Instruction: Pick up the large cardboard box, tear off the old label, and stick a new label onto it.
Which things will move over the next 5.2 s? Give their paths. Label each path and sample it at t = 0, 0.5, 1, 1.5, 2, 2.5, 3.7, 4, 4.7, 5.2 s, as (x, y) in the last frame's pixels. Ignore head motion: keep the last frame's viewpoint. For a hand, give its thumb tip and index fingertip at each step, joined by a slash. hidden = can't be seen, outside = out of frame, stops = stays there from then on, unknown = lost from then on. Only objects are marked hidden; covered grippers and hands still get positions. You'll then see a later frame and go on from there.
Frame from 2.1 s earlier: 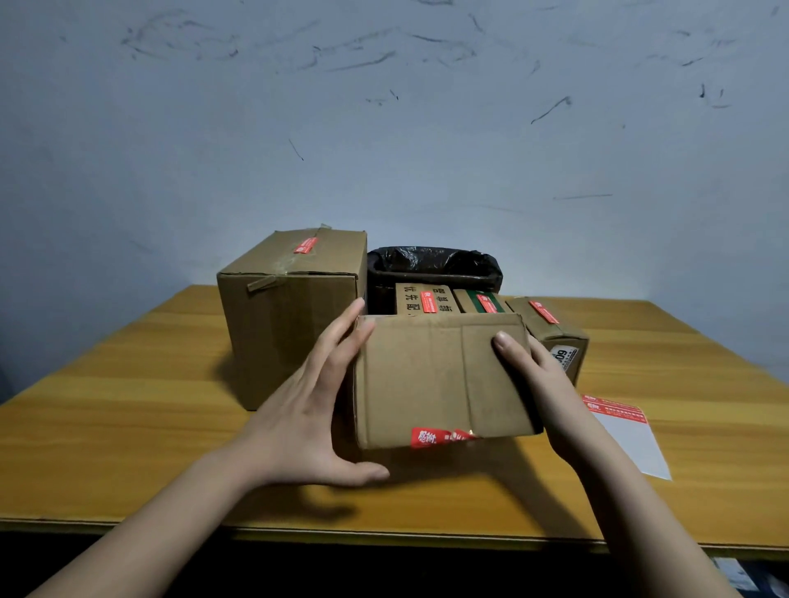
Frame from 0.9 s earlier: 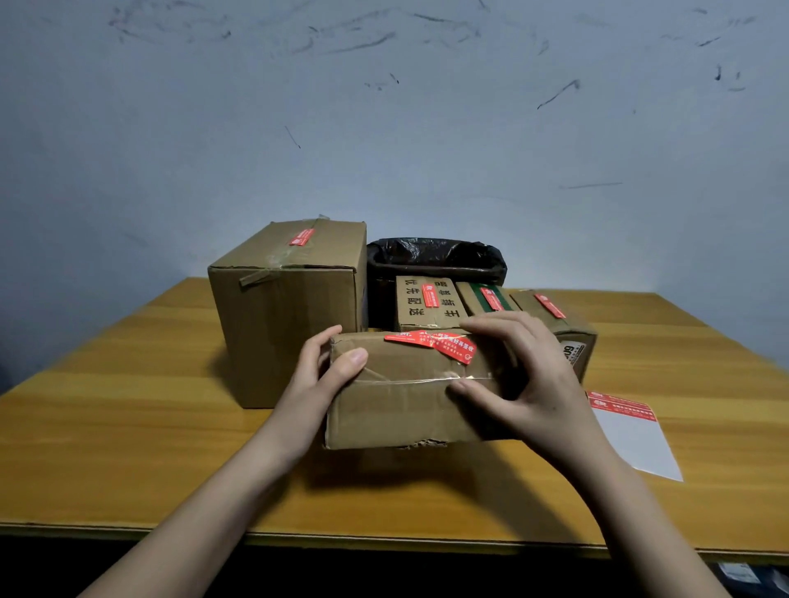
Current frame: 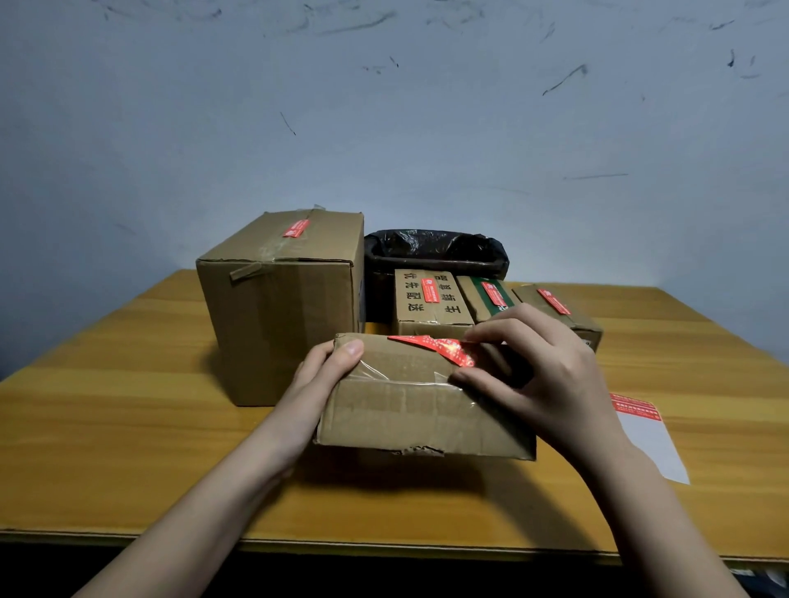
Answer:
taped cardboard box with shipping label: (422, 398) (419, 399) (417, 404) (418, 407) (418, 403) (416, 405) (422, 427) (422, 428) (423, 431) (430, 437)
creased red label: (436, 346) (431, 345) (428, 347) (432, 356) (424, 354) (422, 357) (422, 372) (422, 374) (421, 378) (430, 377)
left hand: (363, 340)/(361, 347) (356, 340)/(364, 335) (350, 348)/(356, 324) (355, 358)/(354, 318) (357, 363)/(354, 312) (360, 367)/(351, 312) (363, 379)/(363, 321) (359, 379)/(364, 322) (367, 391)/(364, 325) (366, 395)/(368, 326)
right hand: (454, 366)/(470, 338) (467, 349)/(473, 347) (474, 345)/(479, 340) (474, 338)/(469, 340) (440, 355)/(447, 351) (442, 355)/(450, 359) (440, 373)/(446, 371) (440, 375)/(445, 375) (436, 378)/(443, 374) (443, 367)/(452, 370)

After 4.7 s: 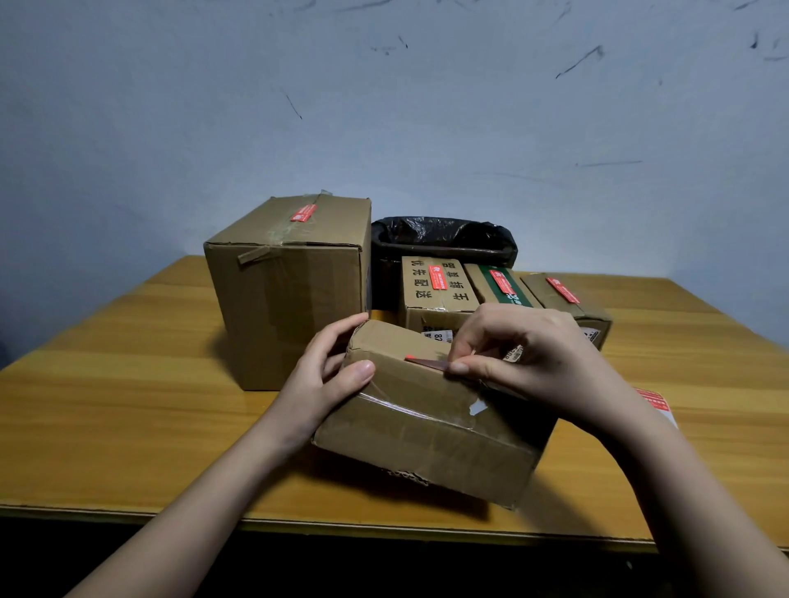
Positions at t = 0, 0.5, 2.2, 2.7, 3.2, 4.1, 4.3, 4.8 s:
taped cardboard box with shipping label: (432, 417) (438, 423) (443, 391) (434, 408) (433, 409) (429, 394) stops
creased red label: (432, 363) (440, 362) (505, 285) (479, 280) (467, 288) (491, 195) (485, 189) (498, 176)
left hand: (378, 375)/(373, 311) (377, 378)/(377, 311) (332, 354)/(341, 354) (383, 328)/(374, 377) (390, 318)/(356, 318) (475, 195)/(468, 185) (483, 188)/(477, 177) (485, 184)/(482, 174)
right hand: (447, 363)/(453, 360) (454, 351)/(463, 356) (516, 288)/(515, 284) (487, 278)/(485, 276) (466, 285)/(483, 281) (475, 198)/(493, 187) (481, 186)/(503, 185) (495, 182)/(497, 166)

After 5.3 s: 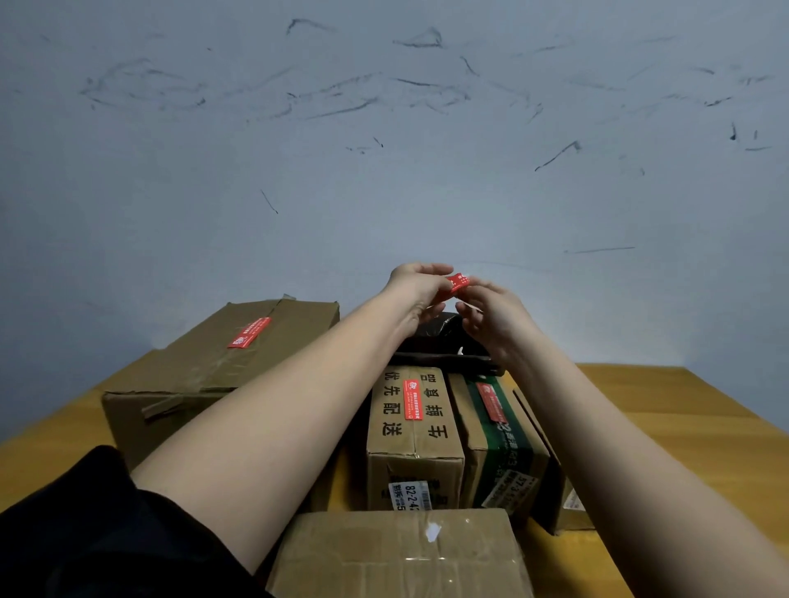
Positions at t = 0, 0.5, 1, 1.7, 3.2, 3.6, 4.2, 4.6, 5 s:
creased red label: (457, 284) (440, 293) hidden hidden hidden hidden hidden hidden hidden
flat red label: (679, 560) (679, 560) (679, 560) (679, 560) (679, 560) (679, 560) (665, 547) (658, 546) (648, 535)
left hand: (450, 286)/(456, 267) (440, 282)/(446, 274) (460, 290)/(464, 296) (433, 331)/(439, 336) (694, 586)/(675, 530) outside/(665, 541) (689, 573)/(655, 510) (645, 547)/(679, 537) (658, 560)/(660, 519)
right hand: (459, 290)/(455, 280) (444, 286)/(442, 282) (460, 294)/(455, 289) (446, 328)/(432, 336) (680, 565)/(699, 541) (676, 550)/(699, 547) (698, 547)/(713, 531) (691, 545)/(691, 535) (681, 558)/(683, 528)

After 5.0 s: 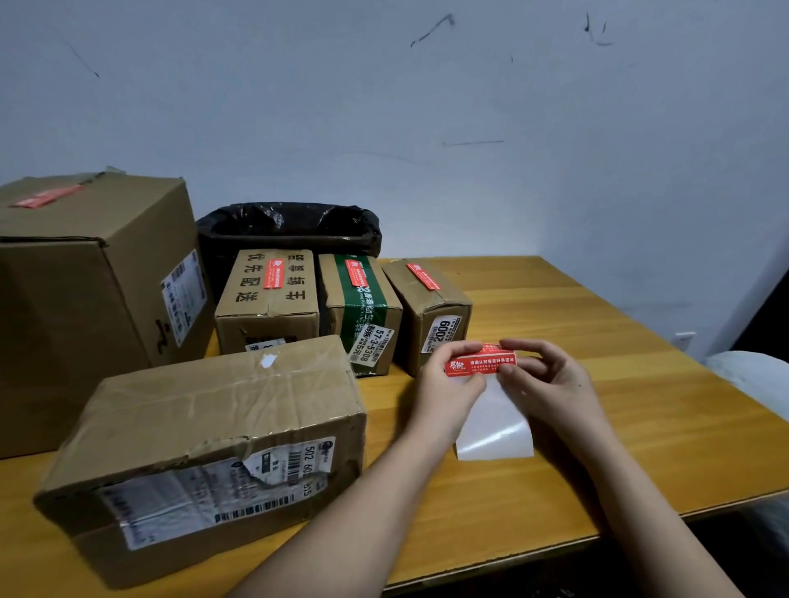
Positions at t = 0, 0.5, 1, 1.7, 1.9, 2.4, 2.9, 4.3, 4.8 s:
flat red label: (481, 364) (480, 364) (479, 364) (479, 368) (485, 368) (514, 346) (521, 341) (215, 295) (227, 363)
white label backing sheet: (493, 409) (496, 414) (495, 415) (501, 418) (501, 421) (515, 434) (525, 451) outside outside
left hand: (480, 373)/(484, 343) (487, 374)/(483, 343) (485, 375)/(483, 346) (492, 377)/(484, 349) (494, 381)/(486, 352) (502, 400)/(492, 362) (519, 376)/(510, 373) (172, 276)/(158, 306) (178, 337)/(156, 370)
right hand: (495, 367)/(498, 346) (500, 367)/(504, 348) (498, 368)/(503, 350) (515, 358)/(509, 359) (522, 357)/(517, 357) (551, 346)/(547, 343) (557, 341)/(555, 337) (261, 266)/(262, 270) (253, 327)/(265, 338)

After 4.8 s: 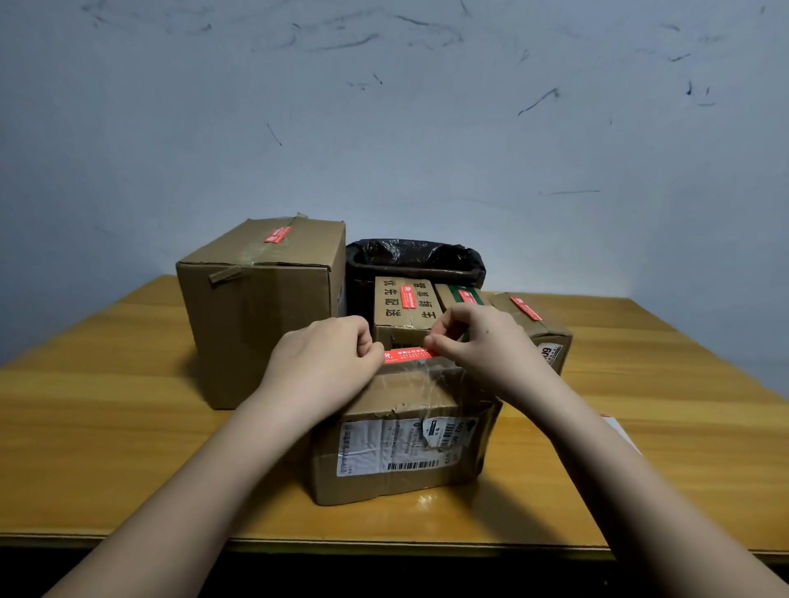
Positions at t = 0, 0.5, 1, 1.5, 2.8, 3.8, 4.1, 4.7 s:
flat red label: (407, 355) (402, 364) (402, 368) (402, 370) (403, 370) (400, 368) (387, 369) (402, 367)
left hand: (379, 334)/(364, 354) (378, 333)/(364, 353) (383, 335)/(366, 346) (381, 338)/(366, 350) (371, 349)/(371, 350) (409, 419)/(394, 366) (393, 427)/(389, 358) (383, 431)/(364, 331)
right hand: (422, 333)/(433, 341) (414, 341)/(424, 345) (412, 347)/(421, 352) (411, 349)/(421, 352) (428, 349)/(429, 340) (398, 423)/(402, 357) (405, 434)/(400, 365) (434, 411)/(440, 328)

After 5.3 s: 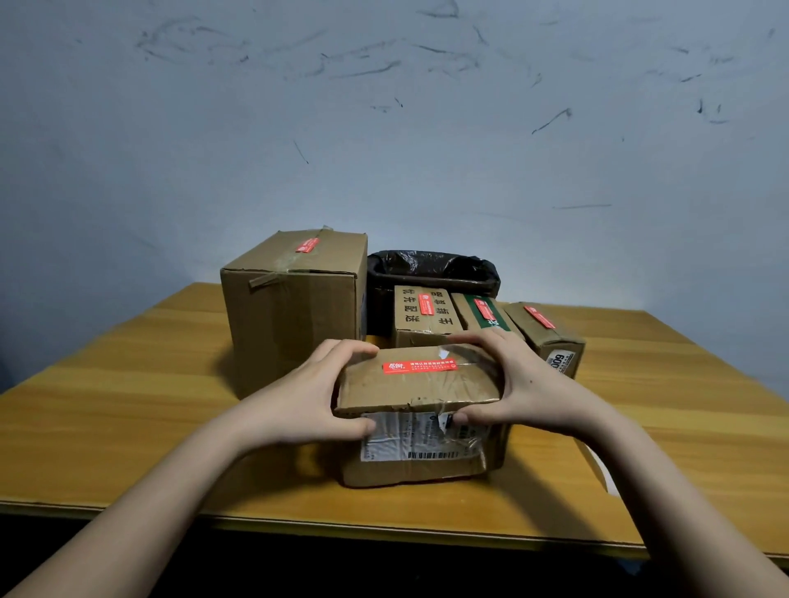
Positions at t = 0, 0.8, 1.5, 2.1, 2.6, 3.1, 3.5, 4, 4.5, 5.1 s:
taped cardboard box with shipping label: (422, 414) (177, 236) (131, 277) (200, 315) (222, 328) (231, 326) (235, 324) (231, 338) stops
flat red label: (419, 366) (163, 165) (104, 238) (185, 282) (218, 299) (228, 300) (238, 300) stops
left hand: (383, 431)/(385, 351) (143, 249)/(65, 172) (133, 272)/(43, 255) (212, 310)/(140, 293) (246, 328)/(178, 308) (262, 332)/(190, 306) (264, 337)/(192, 302) (228, 306)/(177, 284) (467, 370)/(479, 334) (465, 348)/(455, 301)
right hand: (450, 420)/(443, 339) (262, 214)/(316, 129) (251, 286)/(281, 235) (268, 296)/(291, 252) (285, 307)/(311, 259) (293, 304)/(317, 258) (295, 303)/(324, 242) (333, 266)/(355, 235) (490, 312)/(502, 291) (496, 343)/(492, 307)

